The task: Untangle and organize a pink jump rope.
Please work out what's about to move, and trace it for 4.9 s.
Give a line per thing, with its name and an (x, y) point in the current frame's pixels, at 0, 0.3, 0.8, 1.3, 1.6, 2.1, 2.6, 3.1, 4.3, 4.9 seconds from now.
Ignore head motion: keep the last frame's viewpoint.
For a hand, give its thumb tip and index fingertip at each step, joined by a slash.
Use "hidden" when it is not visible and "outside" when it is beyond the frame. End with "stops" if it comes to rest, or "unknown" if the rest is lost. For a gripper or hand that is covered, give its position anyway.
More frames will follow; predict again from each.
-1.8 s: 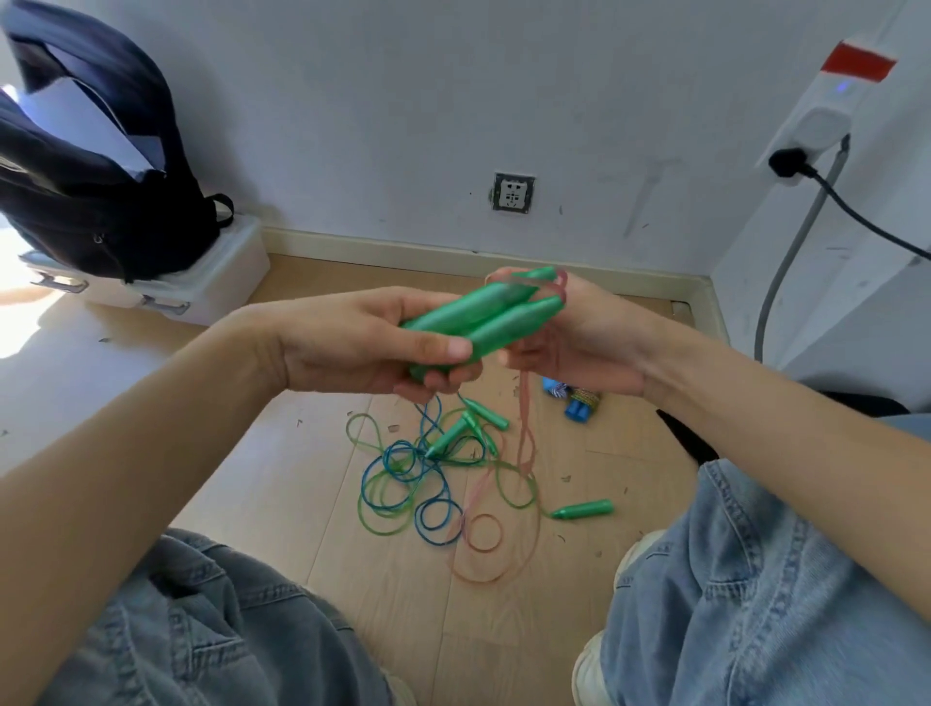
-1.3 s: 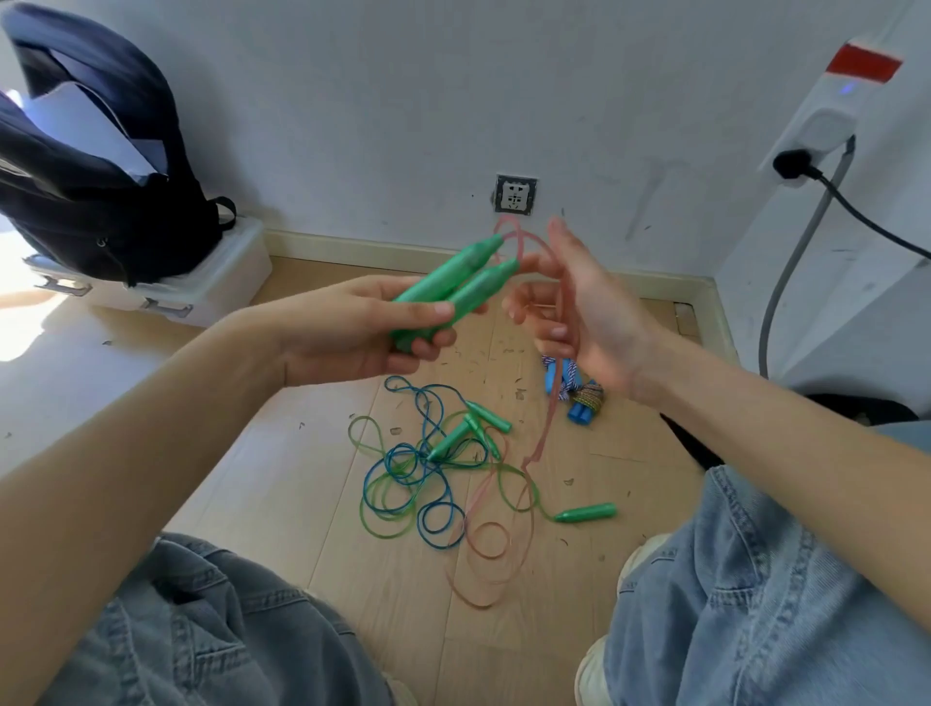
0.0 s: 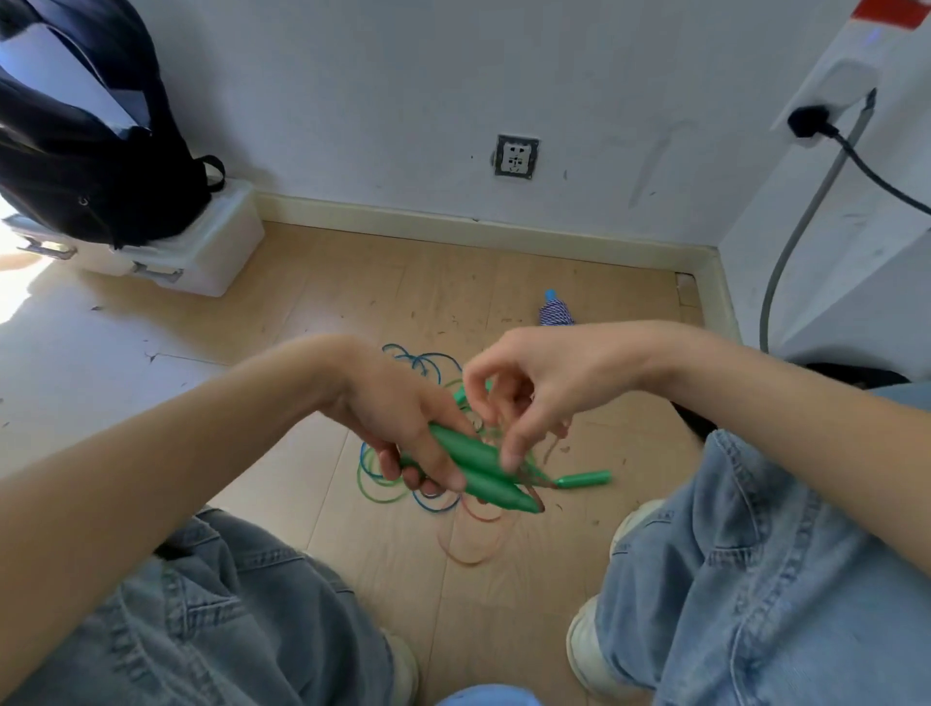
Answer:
pink jump rope with green handles: (477, 469) (493, 314) (432, 195) (365, 219) (434, 387) (513, 306) (401, 275) (511, 381) (515, 310) (496, 373)
left hand: (457, 491)/(459, 491) (476, 354)/(496, 356) (440, 229)/(452, 206) (369, 246)/(369, 240) (426, 394)/(433, 380) (514, 333)/(538, 279) (402, 292)/(380, 287) (497, 411)/(510, 394) (491, 342)/(503, 335) (478, 387)/(459, 371)
right hand: (499, 470)/(497, 435) (493, 257)/(522, 274) (483, 283)/(495, 324) (470, 327)/(488, 364) (521, 257)/(536, 288) (514, 374)/(542, 390) (488, 308)/(503, 342) (490, 343)/(515, 373) (508, 333)/(527, 355) (485, 308)/(523, 344)

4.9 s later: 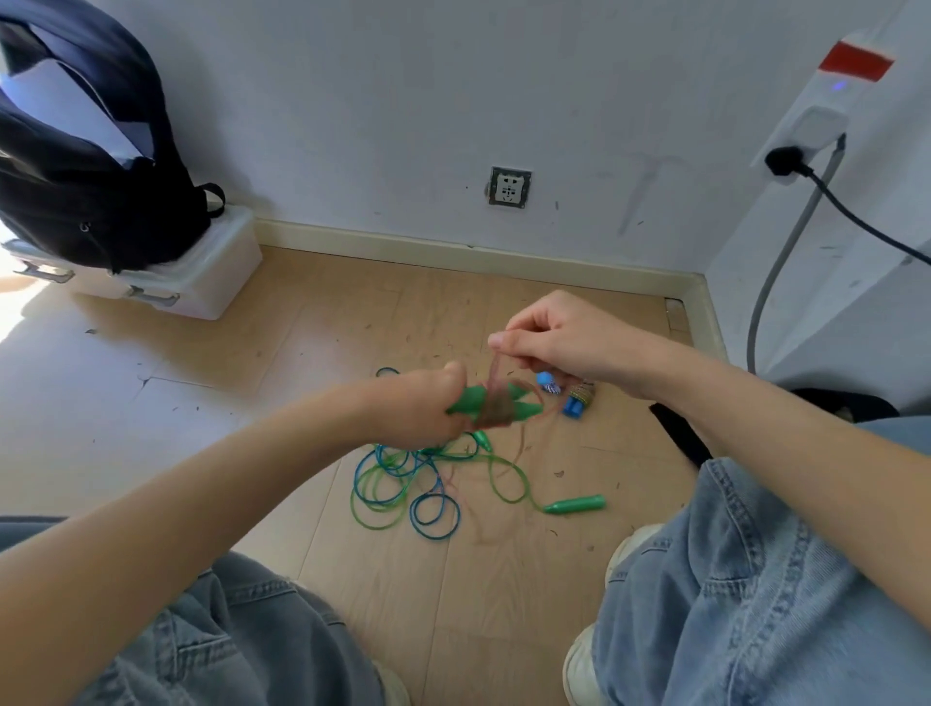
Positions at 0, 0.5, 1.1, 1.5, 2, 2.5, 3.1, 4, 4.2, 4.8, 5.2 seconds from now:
pink jump rope with green handles: (492, 403) (506, 315) (508, 417) (540, 388) (468, 334) (535, 436) (441, 322) (467, 228) (448, 293) (491, 265) (466, 282)
left hand: (474, 416)/(455, 400) (476, 339)/(505, 340) (489, 421)/(476, 421) (494, 401)/(538, 401) (457, 344)/(451, 358) (500, 437)/(514, 444) (425, 327)/(426, 325) (443, 245)/(461, 246) (424, 313)/(425, 312) (458, 290)/(494, 282) (447, 298)/(458, 299)
right hand: (480, 340)/(518, 376) (494, 345)/(536, 381) (475, 369)/(523, 390) (486, 360)/(507, 381) (459, 383)/(485, 405) (481, 358)/(539, 363) (484, 319)/(510, 345) (499, 277)/(543, 335) (487, 318)/(513, 344) (515, 261)/(521, 301) (500, 295)/(526, 288)

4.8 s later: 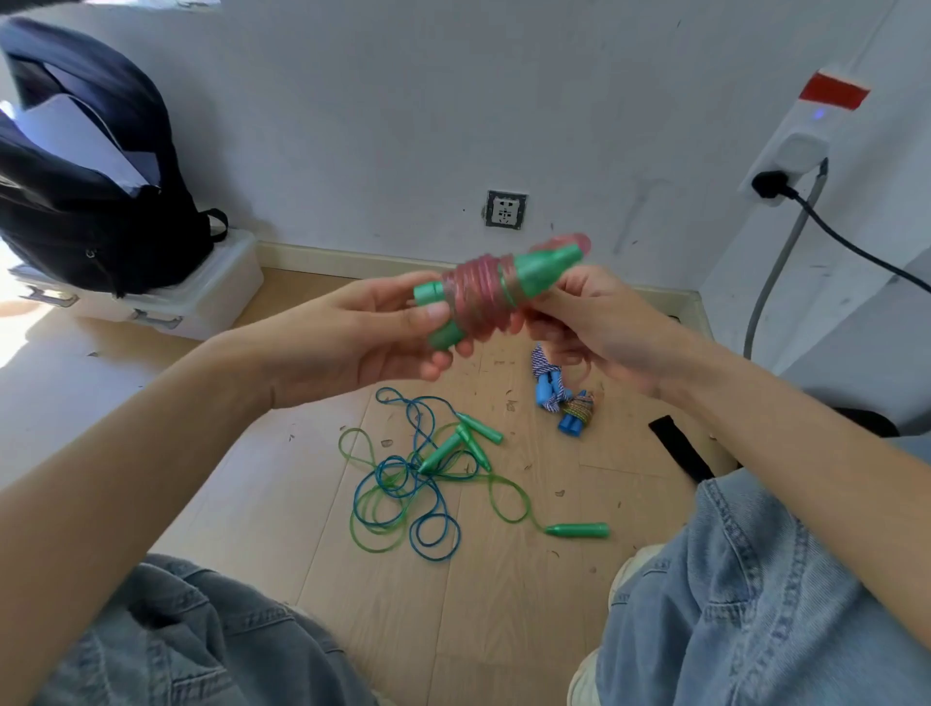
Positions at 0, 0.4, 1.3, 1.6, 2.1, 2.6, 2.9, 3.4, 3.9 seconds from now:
pink jump rope with green handles: (486, 294) (463, 308) (431, 315) (464, 330) (456, 327) (457, 330) (456, 328) (453, 335) (466, 372)
left hand: (454, 319)/(488, 310) (444, 324)/(456, 324) (440, 286)/(453, 303) (470, 335)/(478, 331) (462, 329)/(475, 325) (469, 342)/(479, 325) (471, 339)/(478, 319) (475, 330)/(465, 329) (482, 368)/(468, 374)
right hand: (509, 288)/(515, 328) (496, 321)/(521, 313) (502, 298)/(493, 298) (524, 276)/(523, 269) (524, 265)/(503, 278) (512, 305)/(498, 308) (508, 314)/(493, 314) (485, 331)/(471, 311) (477, 329)/(476, 334)

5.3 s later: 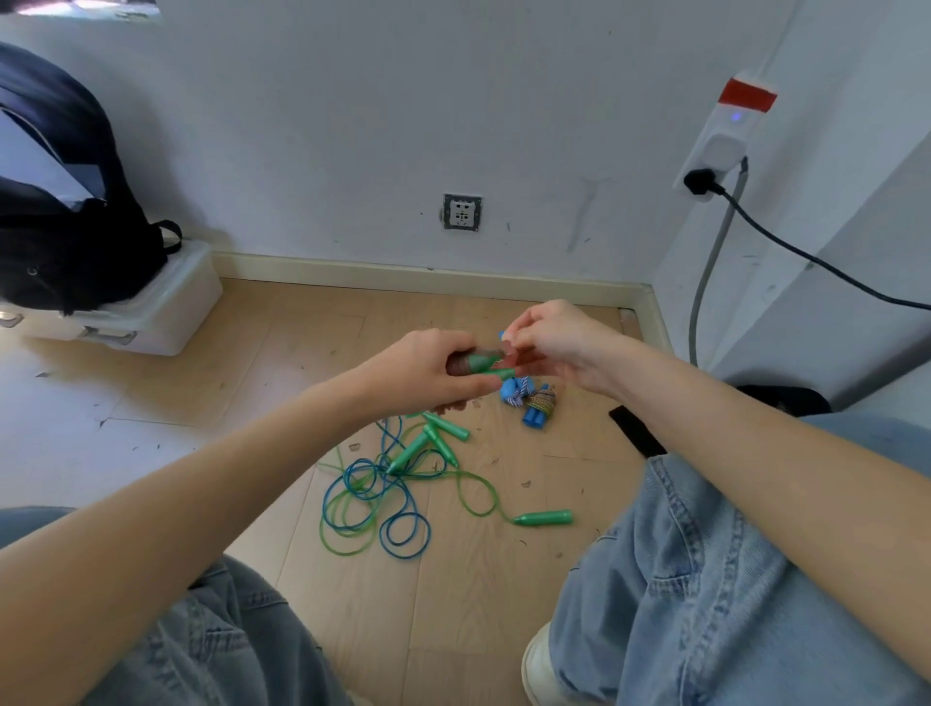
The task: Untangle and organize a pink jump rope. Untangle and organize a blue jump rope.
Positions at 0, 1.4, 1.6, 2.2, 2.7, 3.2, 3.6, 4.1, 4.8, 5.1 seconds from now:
pink jump rope with green handles: (471, 364) (487, 381) stops
blue jump rope with green handles: (383, 479) (387, 484) (387, 486) (383, 449) (380, 414) (392, 430) (383, 453) (376, 390) (382, 381) (380, 360)
green jump rope with green handles: (412, 486) (423, 495) (440, 502) (395, 483) (389, 455) (375, 467) (378, 503) stops
left hand: (499, 379)/(481, 376) (394, 480)/(388, 468) (392, 493)/(380, 466) (372, 421)/(372, 427) (349, 378)/(347, 378) (365, 361)/(362, 368) (359, 408)/(349, 404) (379, 397)/(365, 420) (389, 387)/(385, 418) (400, 331)/(391, 362)
right hand: (508, 347)/(501, 343) (440, 472)/(447, 463) (479, 468)/(488, 460) (394, 426)/(400, 438) (450, 377)/(455, 382) (399, 476)/(395, 446) (396, 418)/(392, 427) (437, 237)/(448, 249) (461, 271)/(454, 278) (426, 378)/(414, 298)

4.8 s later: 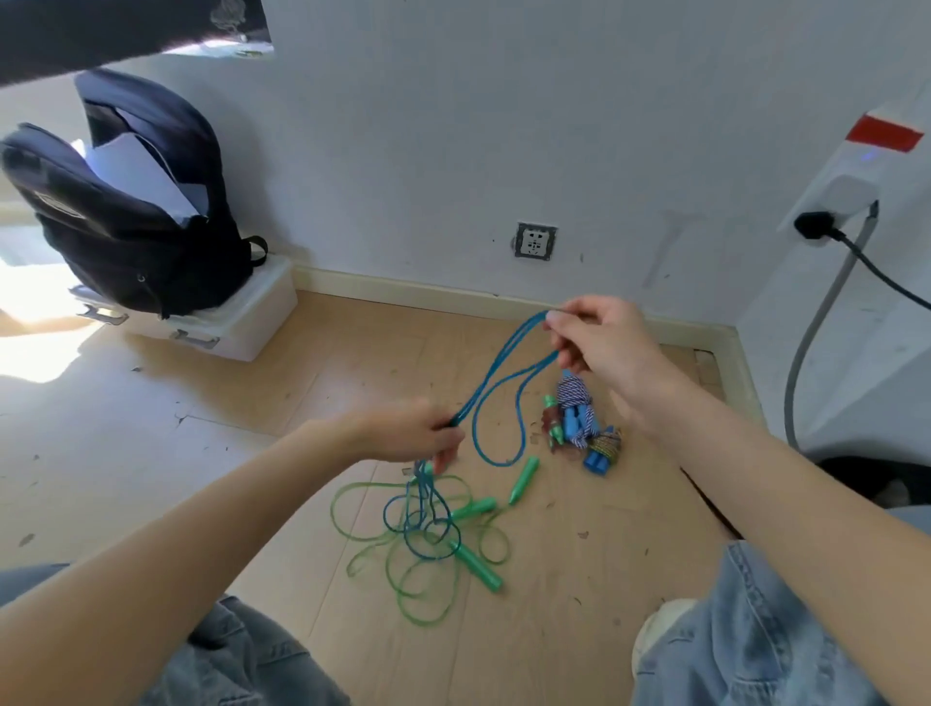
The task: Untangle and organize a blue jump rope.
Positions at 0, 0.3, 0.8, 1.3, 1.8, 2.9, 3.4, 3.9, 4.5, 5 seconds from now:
blue jump rope with green handles: (454, 422) (455, 400) (481, 386) (452, 442) (478, 396) (475, 412) (487, 449) (490, 416) (491, 441) (483, 514)
left hand: (460, 428)/(453, 461) (481, 375)/(470, 409) (467, 376)/(458, 407) (482, 357)/(474, 392) (454, 304)/(472, 329) (469, 403)/(460, 424) (484, 380)/(486, 401) (446, 355)/(445, 386) (476, 356)/(493, 375) (431, 474)/(415, 479)
right hand: (549, 315)/(542, 323) (502, 425)/(494, 337) (550, 362)/(543, 360) (531, 346)/(522, 340) (518, 364)/(513, 380) (567, 329)/(560, 338) (496, 420)/(497, 424) (587, 311)/(583, 322) (488, 386)/(474, 380) (521, 418)/(527, 443)

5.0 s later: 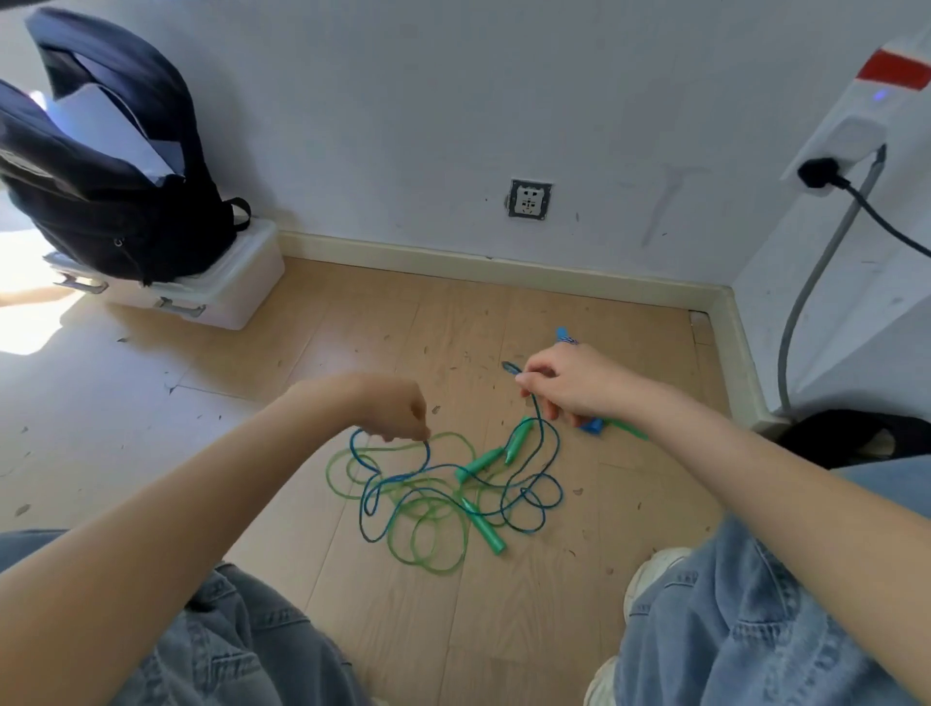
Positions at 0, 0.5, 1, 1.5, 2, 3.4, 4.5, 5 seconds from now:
blue jump rope with green handles: (480, 469) (489, 477) (510, 465) (490, 307) (466, 329) (459, 485) (448, 315) (470, 433)
left hand: (427, 431)/(411, 437) (462, 433)/(460, 436) (481, 457)/(472, 443) (492, 278)/(471, 261) (489, 338)/(511, 315) (463, 500)/(469, 509) (469, 325)/(477, 325) (450, 429)/(450, 420)
right hand: (517, 374)/(524, 399) (536, 438)/(528, 441) (518, 430)/(518, 435) (517, 267)/(523, 275) (514, 282)/(533, 281) (510, 490)/(519, 464) (496, 323)/(494, 360) (512, 335)/(522, 355)

